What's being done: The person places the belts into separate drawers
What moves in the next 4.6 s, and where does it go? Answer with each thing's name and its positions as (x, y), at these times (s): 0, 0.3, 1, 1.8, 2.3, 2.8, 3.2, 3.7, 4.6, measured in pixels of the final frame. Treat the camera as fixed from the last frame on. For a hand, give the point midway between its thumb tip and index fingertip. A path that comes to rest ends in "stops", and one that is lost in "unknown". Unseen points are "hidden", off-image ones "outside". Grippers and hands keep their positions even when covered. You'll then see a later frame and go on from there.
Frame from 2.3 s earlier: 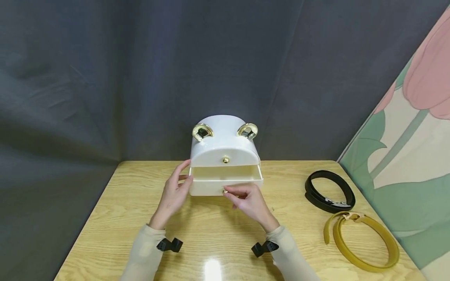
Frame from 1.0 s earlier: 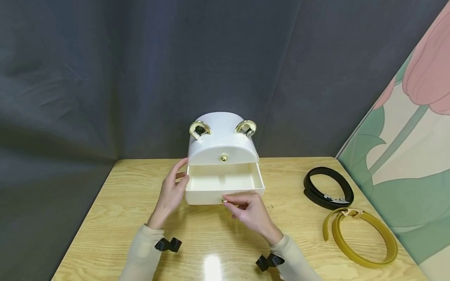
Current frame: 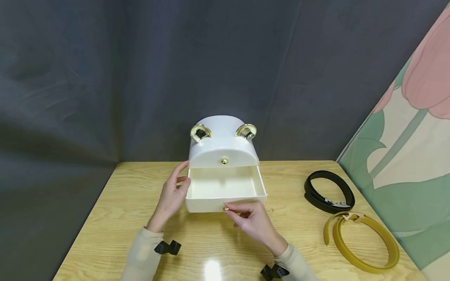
right hand: (230, 210) (230, 211) (246, 208) (279, 188) (296, 183) (304, 185) (313, 185) (318, 192) (320, 195)

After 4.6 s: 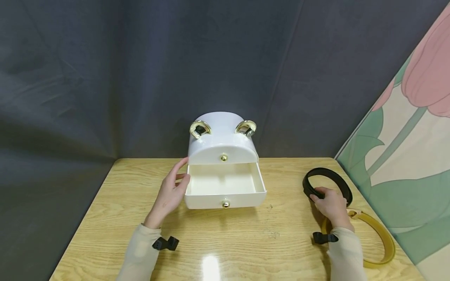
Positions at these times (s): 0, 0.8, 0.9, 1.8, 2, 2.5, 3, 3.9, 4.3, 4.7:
coiled black belt: (328, 188) (328, 187) (327, 186) (314, 181) (310, 179) (302, 174) (297, 171) (280, 175) (273, 180) (261, 185)
right hand: (318, 192) (318, 189) (319, 188) (315, 182) (314, 180) (308, 177) (304, 177) (285, 189) (277, 197) (262, 205)

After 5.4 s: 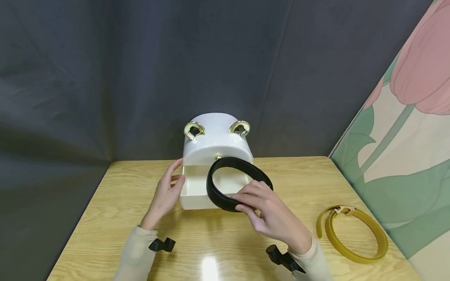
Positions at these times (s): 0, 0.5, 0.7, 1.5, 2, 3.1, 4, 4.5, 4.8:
coiled black belt: (239, 184) (241, 198) (227, 204) (218, 182) (217, 181) (224, 179) stops
right hand: (238, 203) (233, 205) (227, 207) (224, 185) (221, 191) (220, 184) (240, 197) (225, 210) (224, 209)

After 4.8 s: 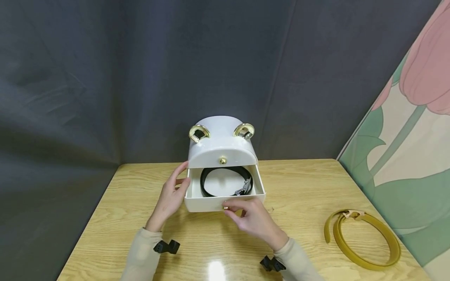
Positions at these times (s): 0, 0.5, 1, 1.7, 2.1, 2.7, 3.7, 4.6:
white rectangular drawer with gold knob: (225, 201) (225, 200) (223, 198) (224, 191) (224, 189) (223, 183) (224, 178) (222, 174)
right hand: (228, 211) (227, 209) (225, 206) (227, 199) (227, 195) (226, 189) (225, 181) (225, 177)

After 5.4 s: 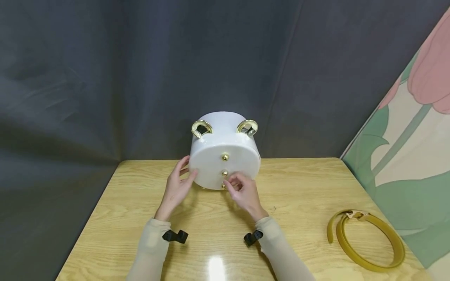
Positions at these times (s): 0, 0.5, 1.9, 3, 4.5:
white curved drawer with gold knob: (224, 185) (223, 185) (224, 189) (224, 192) (225, 204)
right hand: (230, 183) (226, 188) (227, 195) (227, 200) (227, 212)

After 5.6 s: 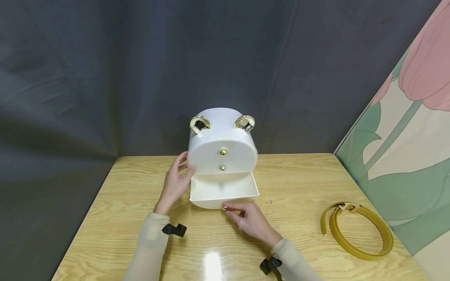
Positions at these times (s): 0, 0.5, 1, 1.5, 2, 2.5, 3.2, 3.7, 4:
right hand: (229, 210) (232, 210) (255, 213) (277, 209) (301, 208) (333, 211) (334, 214) stops

